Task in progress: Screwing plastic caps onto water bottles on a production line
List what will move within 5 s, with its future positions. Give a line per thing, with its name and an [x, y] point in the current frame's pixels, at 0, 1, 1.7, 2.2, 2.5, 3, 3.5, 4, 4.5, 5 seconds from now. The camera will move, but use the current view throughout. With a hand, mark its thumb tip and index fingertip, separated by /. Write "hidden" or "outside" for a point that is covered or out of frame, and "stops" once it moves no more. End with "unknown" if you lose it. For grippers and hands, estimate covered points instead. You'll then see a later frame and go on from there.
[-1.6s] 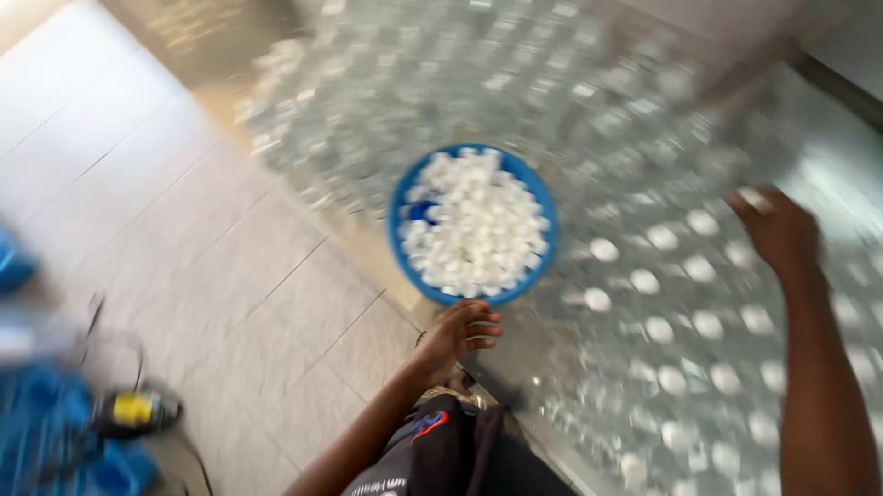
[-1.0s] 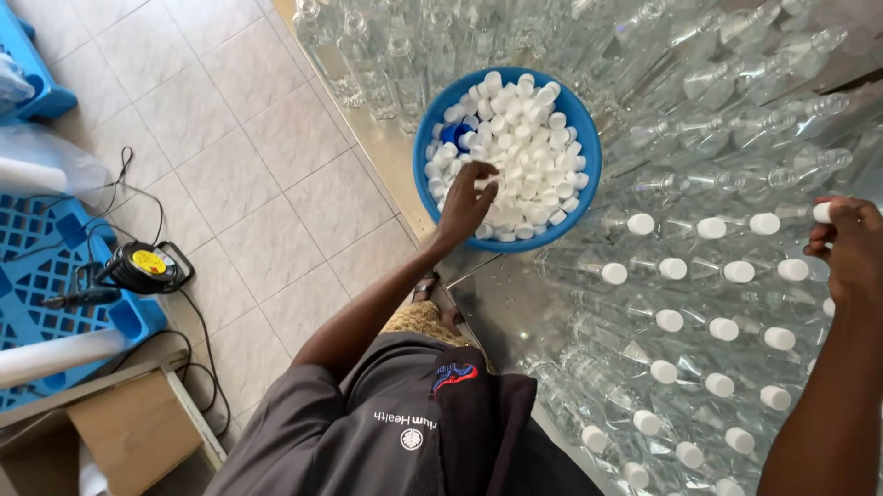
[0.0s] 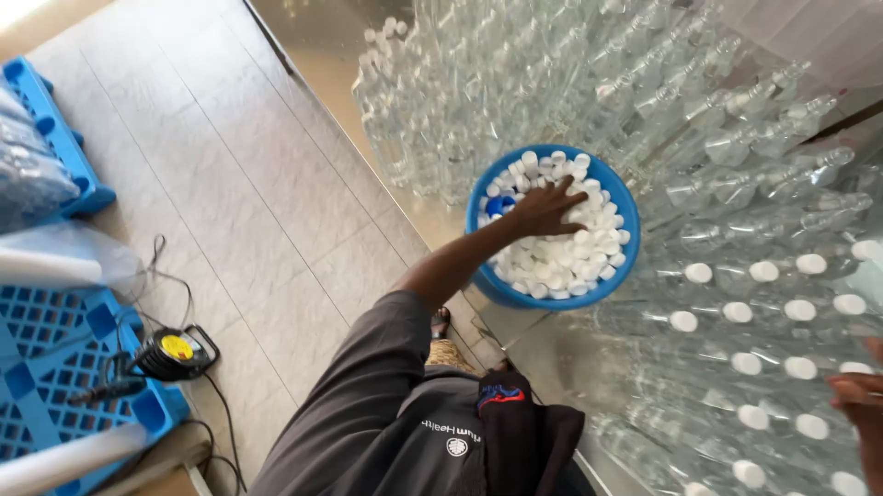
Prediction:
handful of white caps: [552, 207] [519, 237] [530, 256] [535, 260] [540, 259] [544, 264] [530, 251] [528, 254] [540, 259] [560, 271]
white bottle cap: hidden [561, 217] [717, 234] [714, 238] [714, 237] [719, 230] stops
white bottle cap: hidden hidden hidden hidden hidden [576, 258] [719, 210] [762, 229] [760, 238] [766, 224]
left hand: [587, 231]/[586, 195] [532, 194]/[537, 222] [538, 215]/[549, 237] [542, 220]/[556, 247] [547, 220]/[564, 249] [546, 223]/[570, 247] [527, 211]/[549, 229] [523, 214]/[545, 235] [535, 223]/[561, 247] [569, 229]/[593, 252]
right hand: [843, 375]/[871, 336] [553, 214]/[565, 207] [695, 227]/[715, 225] [717, 227]/[711, 232] [713, 222]/[718, 231] [575, 255]/[577, 248] [725, 211]/[721, 199] [765, 224]/[768, 223] [761, 229]/[754, 228] [586, 244]/[580, 235]

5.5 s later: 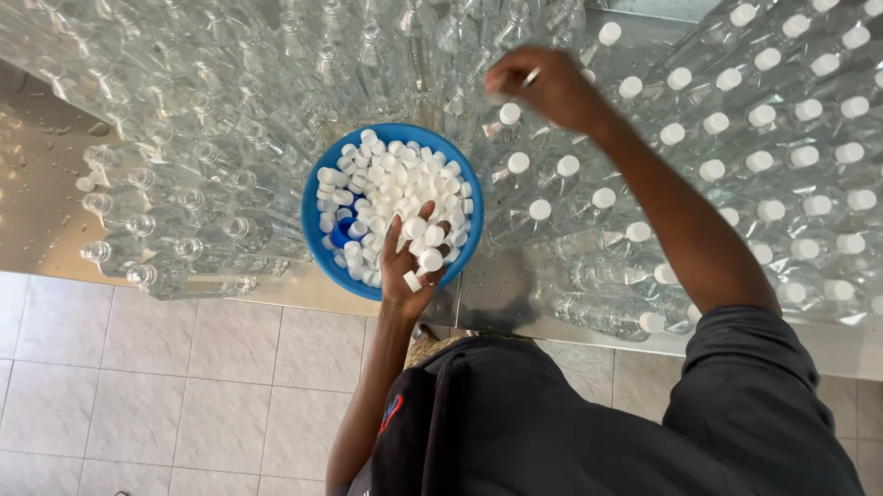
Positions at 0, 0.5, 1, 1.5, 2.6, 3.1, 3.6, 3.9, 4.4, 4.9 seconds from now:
handful of white caps: [424, 248] [407, 256] [418, 248] [434, 252] [412, 279] [420, 267] [412, 253] [423, 241] [421, 252] [412, 254]
white bottle cap: [494, 83] [564, 37] [572, 36] [564, 30] stops
white bottle cap: hidden hidden hidden [426, 218] outside outside outside stops
white bottle cap: hidden hidden hidden hidden hidden hidden hidden [422, 235] [437, 218] [474, 72]
left hand: [394, 220]/[430, 205] [375, 233]/[408, 219] [387, 221]/[423, 213] [405, 213]/[446, 212] [378, 253]/[410, 241] [383, 242]/[416, 228] [378, 228]/[406, 215] [394, 210]/[410, 198] [411, 217]/[416, 209] [405, 232]/[401, 215]
right hand: [491, 91]/[489, 80] [558, 27]/[559, 26] [566, 29]/[566, 29] [428, 231]/[423, 210] outside outside outside [424, 243]/[399, 218] [437, 215]/[428, 206] [469, 68]/[467, 64]

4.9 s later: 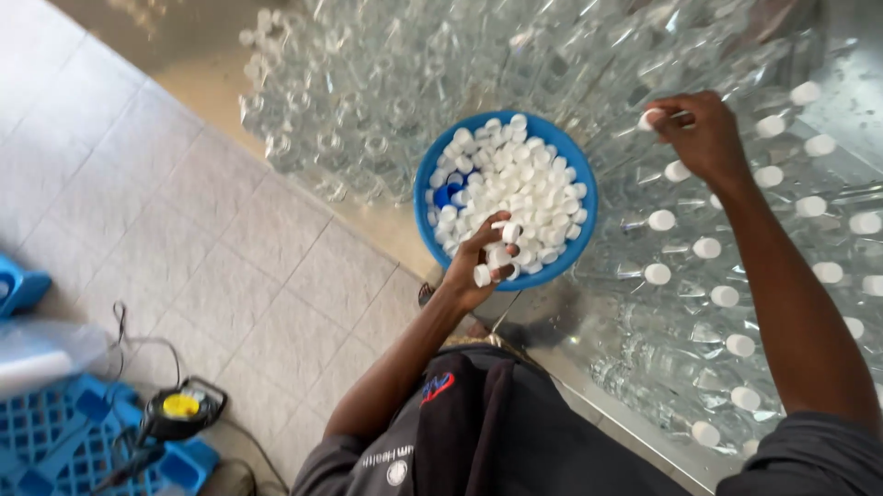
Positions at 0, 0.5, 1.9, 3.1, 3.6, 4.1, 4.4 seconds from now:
handful of white caps: [497, 255] [488, 254] [484, 254] [497, 260] [517, 257] [480, 254] [497, 255]
white bottle cap: hidden hidden hidden hidden [600, 163] [743, 73] [736, 75]
left hand: [502, 232]/[504, 215] [488, 227]/[497, 220] [486, 229]/[501, 211] [504, 215]/[517, 219] [525, 214]/[554, 217] [480, 218]/[484, 229] [500, 218]/[505, 229]
right hand: [646, 113]/[644, 108] [650, 114]/[640, 113] [683, 90]/[702, 109] [663, 97]/[675, 75] [589, 177]/[592, 155] [721, 79]/[731, 61] [731, 65]/[720, 74]

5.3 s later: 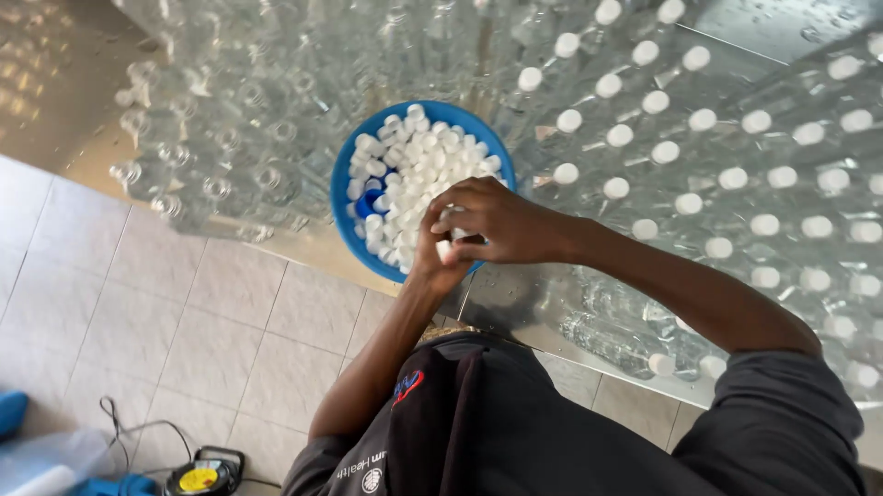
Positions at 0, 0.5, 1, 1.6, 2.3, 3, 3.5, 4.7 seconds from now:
handful of white caps: [444, 242] [439, 248] [431, 258] [446, 261] [461, 269] [391, 261] [395, 265] [400, 266]
white bottle cap: [447, 251] [544, 33] outside outside outside stops
white bottle cap: hidden hidden hidden hidden [464, 233] outside outside hidden
left hand: [445, 190]/[455, 205] [421, 206]/[432, 217] [409, 227]/[431, 233] [440, 227]/[450, 232] [444, 216]/[488, 236] [382, 236]/[391, 231] [376, 230]/[397, 210] [397, 246]/[395, 234]
right hand: [443, 256]/[439, 231] [539, 55]/[534, 22] outside outside [456, 258]/[456, 232] [525, 8]/outside outside outside

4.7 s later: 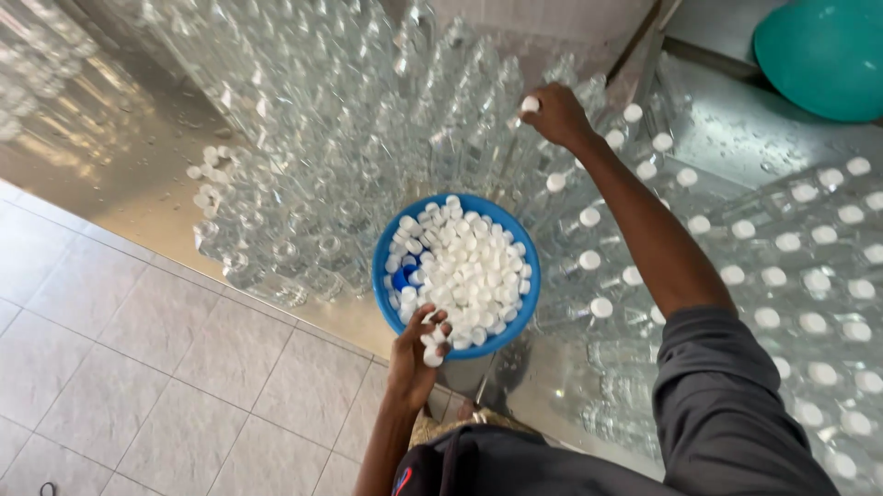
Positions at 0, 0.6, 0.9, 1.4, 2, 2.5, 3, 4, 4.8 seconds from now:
handful of white caps: [433, 340] [429, 336] [430, 329] [457, 311] [441, 314] [421, 280] [439, 255] [442, 260] [449, 242]
white bottle cap: hidden hidden hidden [467, 277] [590, 102] [594, 117] [591, 121] [591, 112] [591, 112]
left hand: [432, 321]/[430, 310] [421, 306]/[428, 309] [435, 311]/[432, 303] [455, 271]/[463, 277] [439, 283]/[447, 288] [423, 254]/[441, 257] [444, 233]/[454, 238] [444, 227]/[463, 227] [446, 222]/[459, 212]
right hand: [519, 117]/[528, 112] [522, 97]/[521, 107] [523, 95]/[523, 106] [470, 289]/[467, 263] [581, 111]/[586, 103] [590, 112]/[586, 113] [585, 111]/[599, 110] [592, 83]/[605, 79] unknown

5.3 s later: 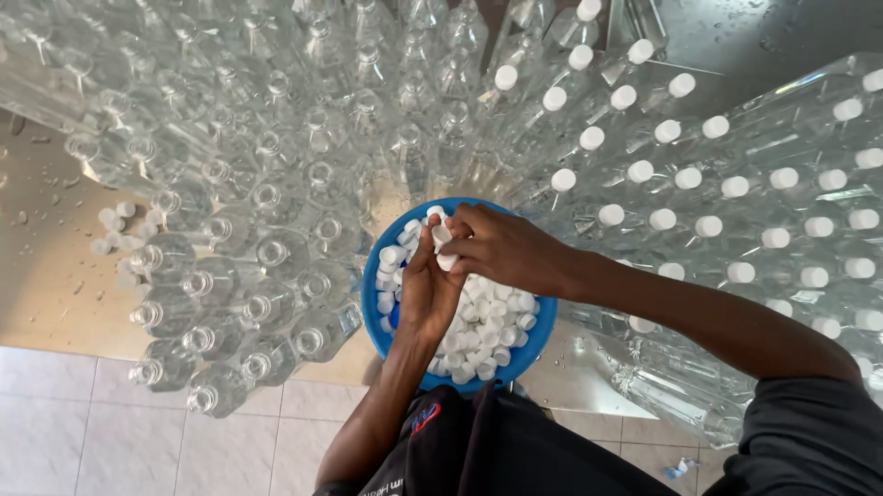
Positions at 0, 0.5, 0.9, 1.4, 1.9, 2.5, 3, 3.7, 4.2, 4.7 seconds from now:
handful of white caps: [441, 241] [429, 232] [429, 237] [427, 256] [449, 240] hidden hidden hidden hidden hidden
white bottle cap: [447, 259] [444, 253] [528, 26] [530, 28] [531, 35] [533, 36] [533, 36] [533, 36] hidden hidden
white bottle cap: hidden hidden hidden hidden hidden [468, 210] outside outside hidden hidden
left hand: [424, 230]/[436, 215] [410, 235]/[418, 224] [410, 235]/[424, 229] [415, 246]/[422, 240] [432, 244]/[448, 222] [468, 234]/[447, 199] [437, 265]/[433, 248] [416, 299]/[416, 289] [477, 345]/[491, 332] outside/[647, 476]
right hand: [449, 277]/[445, 254] [442, 267]/[439, 248] [521, 55]/[515, 17] [518, 34]/[524, 27] [521, 38]/[519, 39] [463, 216]/[457, 200] outside outside [688, 336]/[688, 273] outside

